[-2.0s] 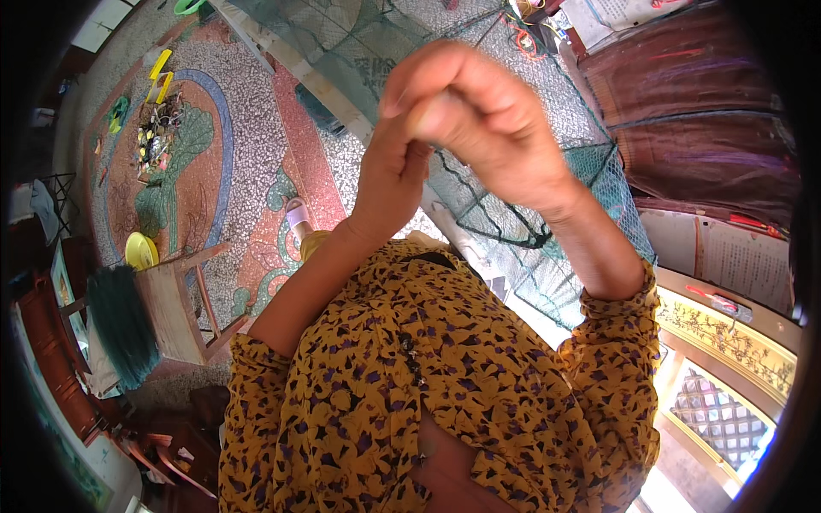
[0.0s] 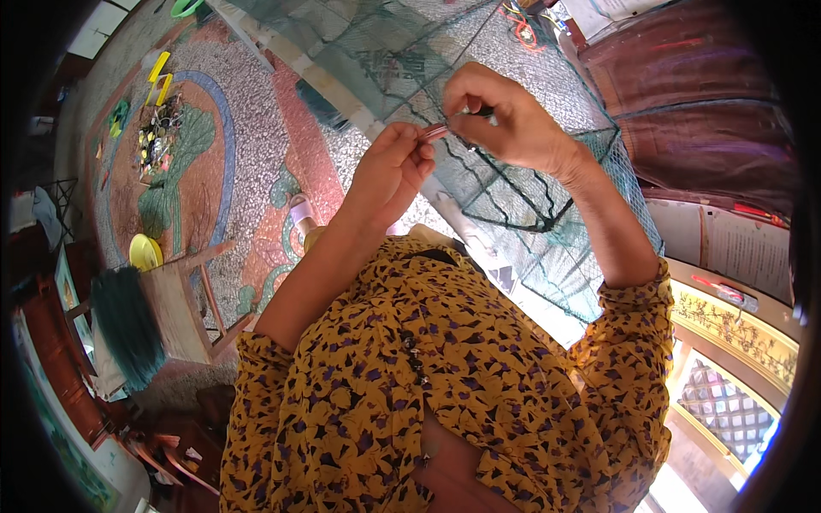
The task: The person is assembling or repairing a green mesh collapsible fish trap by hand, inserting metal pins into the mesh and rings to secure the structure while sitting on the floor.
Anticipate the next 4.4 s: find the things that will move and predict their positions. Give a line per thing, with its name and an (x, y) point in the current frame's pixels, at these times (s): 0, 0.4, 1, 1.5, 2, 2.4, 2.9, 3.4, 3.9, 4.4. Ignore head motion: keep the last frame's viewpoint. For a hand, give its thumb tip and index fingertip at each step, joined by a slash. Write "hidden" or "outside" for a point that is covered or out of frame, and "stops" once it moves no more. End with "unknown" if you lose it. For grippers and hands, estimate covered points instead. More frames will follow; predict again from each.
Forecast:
netting needle with green twine: (470, 118) (434, 132) outside (504, 66) (487, 94) (450, 116) (470, 41) (461, 81) (458, 96) hidden
left hand: (409, 130)/(411, 134) (426, 124)/(430, 121) (437, 116)/(446, 109) (416, 108)/(424, 111) (405, 118)/(410, 122) (410, 127)/(408, 131) (449, 136)/(448, 127) (368, 93)/(382, 98) (391, 116)/(397, 122) (423, 140)/(424, 130)
right hand: (441, 134)/(439, 125) (392, 148)/(399, 139) outside outside (473, 106)/(468, 101) (431, 132)/(428, 121) outside (476, 78)/(475, 70) (447, 107)/(443, 97) (367, 190)/(365, 176)

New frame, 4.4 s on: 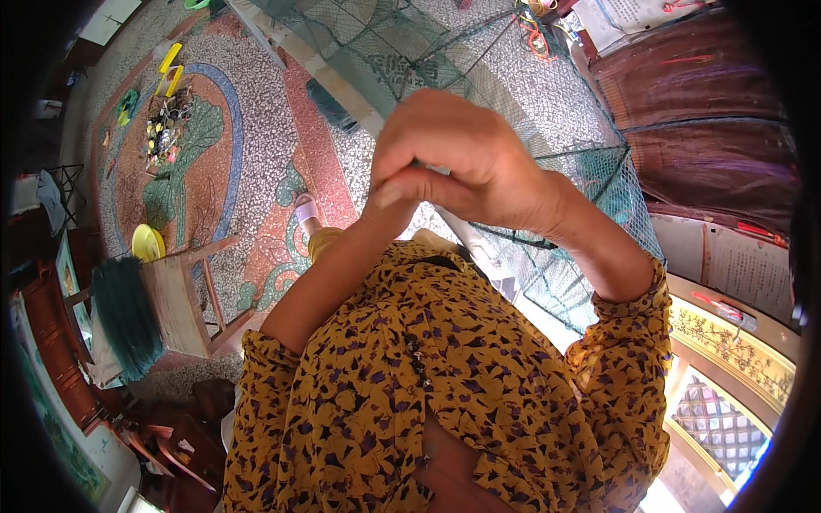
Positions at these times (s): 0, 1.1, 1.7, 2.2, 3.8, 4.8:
netting needle with green twine: hidden (460, 103) (469, 101) hidden (672, 25) (438, 89)
left hand: (436, 148)/(438, 138) (397, 118)/(404, 120) (460, 129)/(456, 118) (386, 83)/(400, 87) (382, 74)/(397, 85) (387, 106)/(388, 108)
right hand: (382, 196)/(381, 183) (441, 117)/(437, 98) (462, 65)/(448, 54) (552, 34)/(542, 17) unknown

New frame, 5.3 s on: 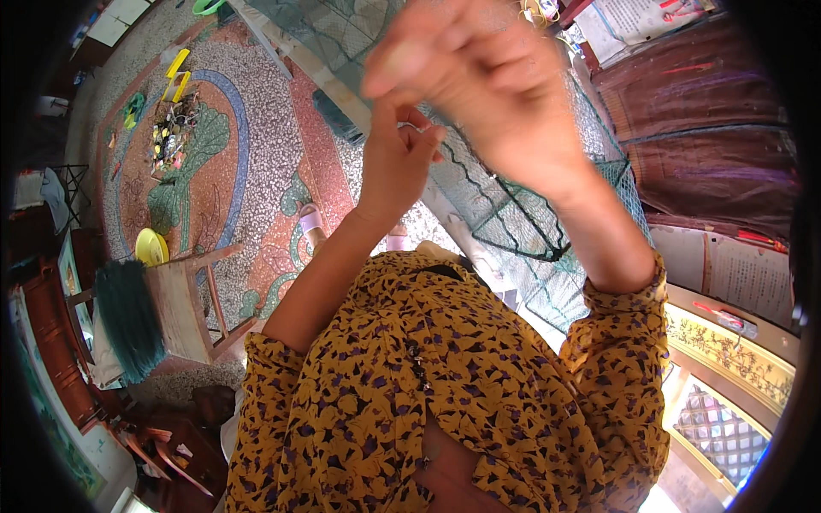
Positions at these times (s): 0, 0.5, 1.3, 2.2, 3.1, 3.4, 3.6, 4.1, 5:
netting needle with green twine: hidden hidden (449, 96) hidden (447, 83) (491, 66) (531, 54) (664, 37) (488, 112)
left hand: (438, 130)/(431, 112) (385, 77)/(401, 84) (394, 105)/(401, 105) (387, 67)/(401, 78) (383, 98)/(389, 104) (390, 105)/(394, 97) (409, 105)/(408, 86) (406, 58)/(415, 72) (435, 101)/(437, 105)
right hand: (382, 88)/(381, 68) (635, 12)/outside (412, 117)/(414, 109) unknown

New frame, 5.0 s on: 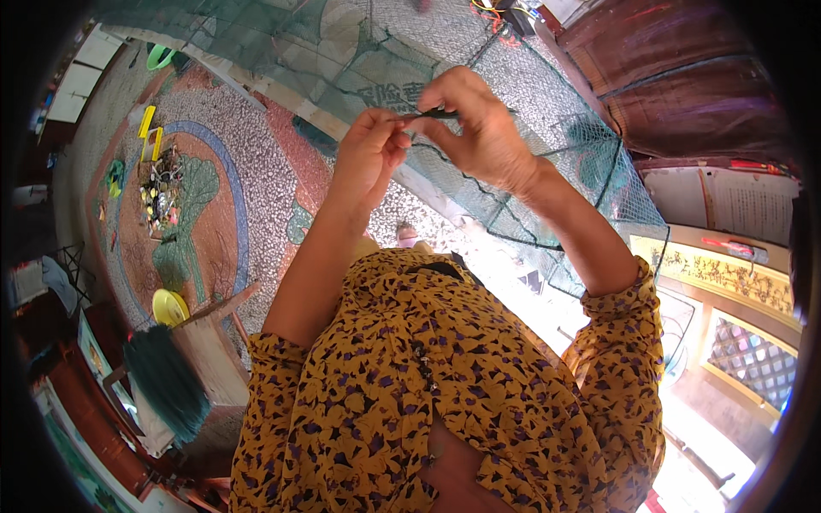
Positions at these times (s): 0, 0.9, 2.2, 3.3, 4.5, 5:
netting needle with green twine: (440, 114) (663, 169) (502, 138) hidden (644, 86) (530, 190)
left hand: (389, 115)/(392, 118) (492, 125)/(491, 133) (459, 124)/(457, 132) (401, 93)/(412, 105) (467, 186)/(465, 160) (469, 136)/(468, 149)
right hand: (423, 124)/(424, 109) (686, 132)/(673, 129) (486, 154)/(488, 143) (569, 82)/(564, 77) (709, 54)/(680, 43) unknown

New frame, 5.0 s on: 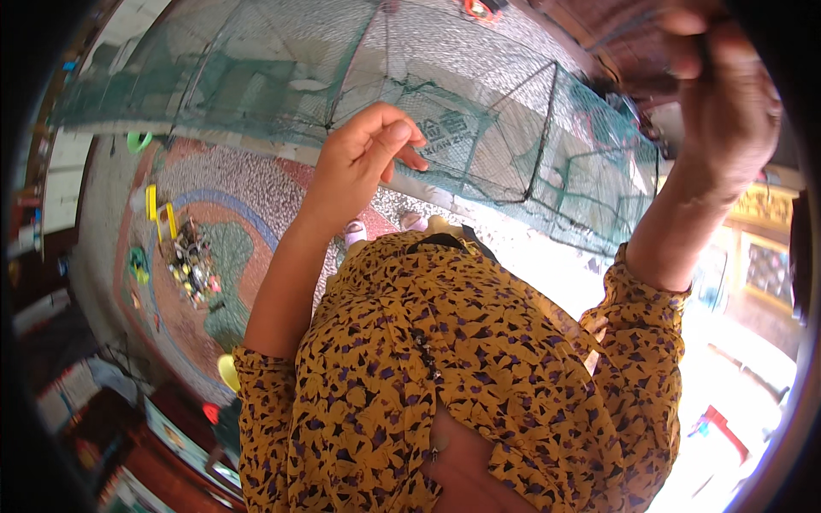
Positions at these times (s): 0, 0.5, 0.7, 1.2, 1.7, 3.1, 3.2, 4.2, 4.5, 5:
netting needle with green twine: (468, 157) (465, 213) (451, 209) (431, 161) (396, 137) hidden hidden (524, 89) (510, 84) (510, 95)
small thread snips: hidden hidden hidden hidden hidden (281, 147) (280, 145) (323, 142) (385, 114) (406, 118)
left hand: (409, 129)/(418, 141) (429, 101)/(425, 118) (429, 107)/(424, 122) (423, 112)/(422, 119) (427, 103)/(435, 114) (278, 145)/(268, 145) (279, 144)/(268, 144) (313, 145)/(339, 128) (389, 116)/(398, 110) (404, 120)/(411, 116)

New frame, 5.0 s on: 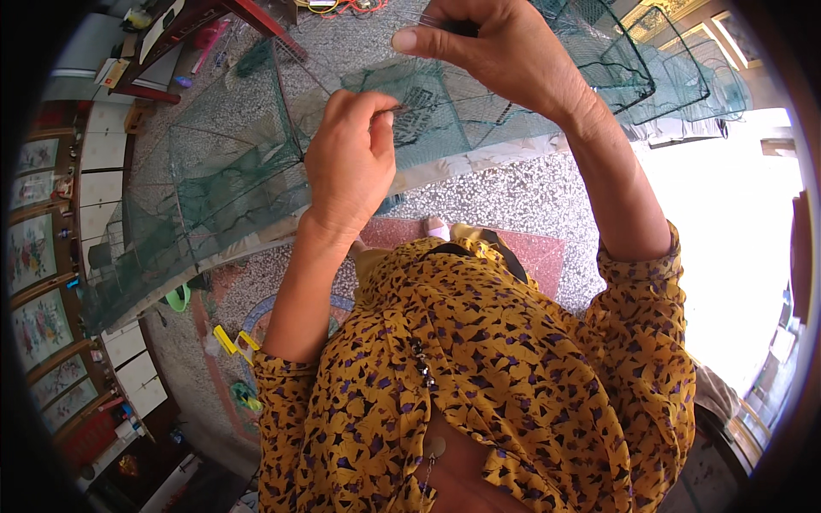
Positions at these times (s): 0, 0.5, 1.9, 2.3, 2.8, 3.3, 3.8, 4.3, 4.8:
netting needle with green twine: (459, 27) (451, 58) (300, 7) (249, 17) (491, 45) (443, 141) (424, 120) (467, 36) (307, 281)
small thread snips: (389, 112) (407, 127) hidden hidden hidden hidden hidden hidden hidden
left hand: (389, 115)/(392, 107) (399, 133)/(402, 124) (401, 124)/(402, 115) (412, 121)/(410, 116) (400, 117)/(398, 121) (401, 112)/(400, 119) (405, 121)/(399, 126) (408, 122)/(407, 124) (413, 122)/(416, 112)
right hand: (396, 42)/(444, 52) (390, 65)/(404, 53) unknown

